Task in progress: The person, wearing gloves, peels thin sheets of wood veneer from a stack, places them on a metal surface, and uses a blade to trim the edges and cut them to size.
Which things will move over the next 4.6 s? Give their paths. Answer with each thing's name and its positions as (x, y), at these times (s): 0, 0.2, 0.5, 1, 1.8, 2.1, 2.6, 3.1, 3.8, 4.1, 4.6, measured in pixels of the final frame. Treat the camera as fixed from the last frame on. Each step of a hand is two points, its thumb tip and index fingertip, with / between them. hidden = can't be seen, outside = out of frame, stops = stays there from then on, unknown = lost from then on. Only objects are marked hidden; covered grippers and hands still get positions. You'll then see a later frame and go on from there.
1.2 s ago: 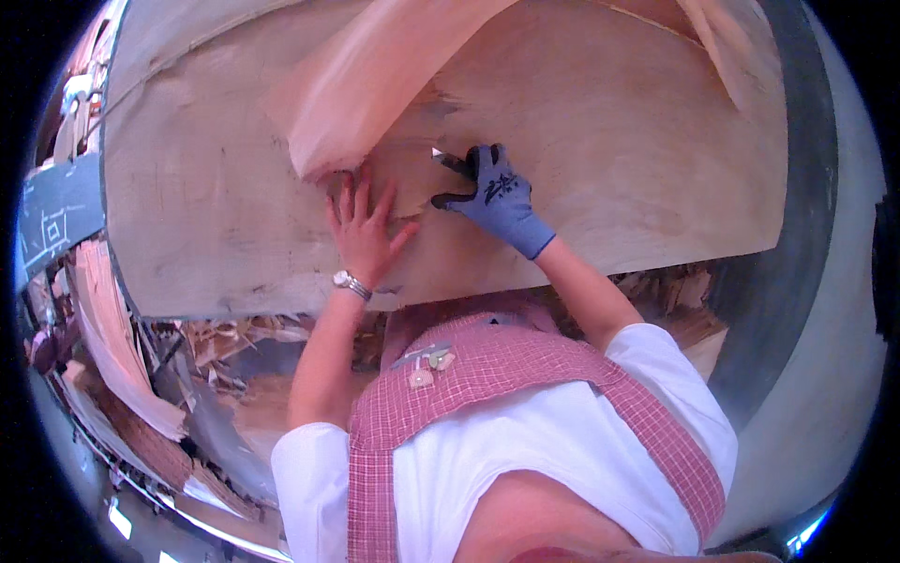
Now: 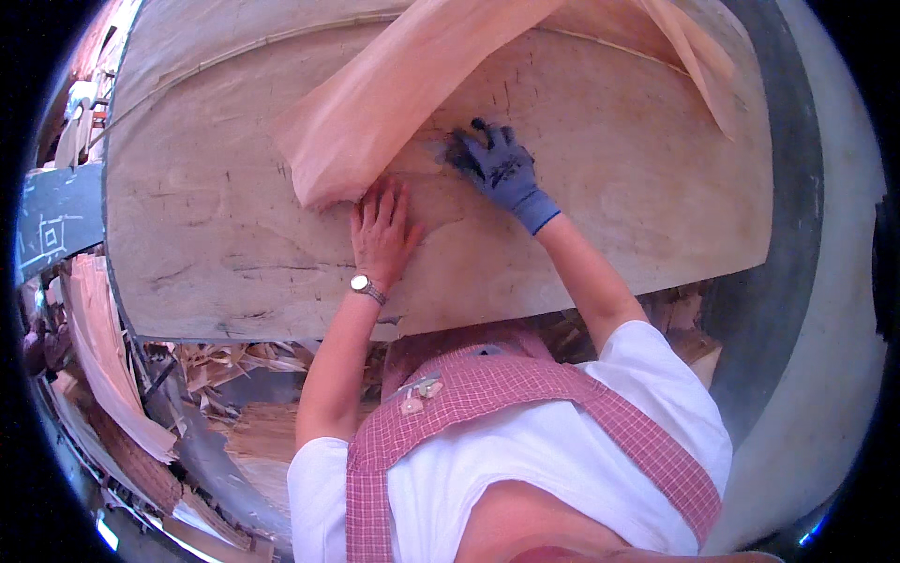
small metal-bladed knife: (458, 144) (476, 126) (332, 152) (42, 317) hidden hidden (65, 260) hidden hidden hidden hidden
white paper tape strip: hidden hidden hidden hidden hidden (67, 383) (65, 261) (96, 92) (132, 75) (134, 72) (101, 157)
left hand: (418, 227)/(406, 188) (418, 224)/(405, 192) (250, 221)/(239, 215) unknown
right hand: (465, 159)/(465, 135) (474, 146)/(474, 129) (485, 153)/(484, 145) unknown

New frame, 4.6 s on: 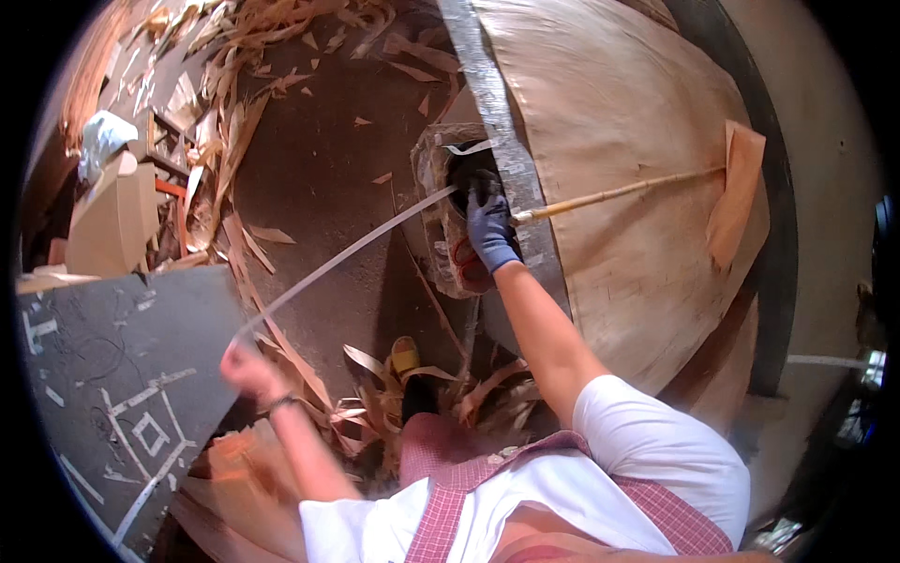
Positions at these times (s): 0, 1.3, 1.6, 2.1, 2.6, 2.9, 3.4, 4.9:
small metal-bladed knife: hidden (687, 384) (691, 345) (679, 344) (689, 342) (713, 330) (706, 298) (718, 256)
white paper tape strip: (345, 255) (688, 381) (685, 341) (679, 341) (684, 339) (713, 322) (703, 293) (724, 294)
left hand: (236, 342)/(235, 345) (692, 378)/(686, 379) (686, 327)/(683, 323) (680, 344)/(685, 333) (675, 354)/(680, 341) (689, 343)/(695, 329) (711, 310)/(717, 294) (722, 277)/(727, 261)
right hand: (470, 184)/(479, 173) (687, 396)/(677, 389) (688, 351)/(682, 352) (678, 349)/(673, 350) (689, 349)/(690, 344) (714, 336)/(714, 330) (708, 301)/(706, 293) (720, 266)/(716, 269)

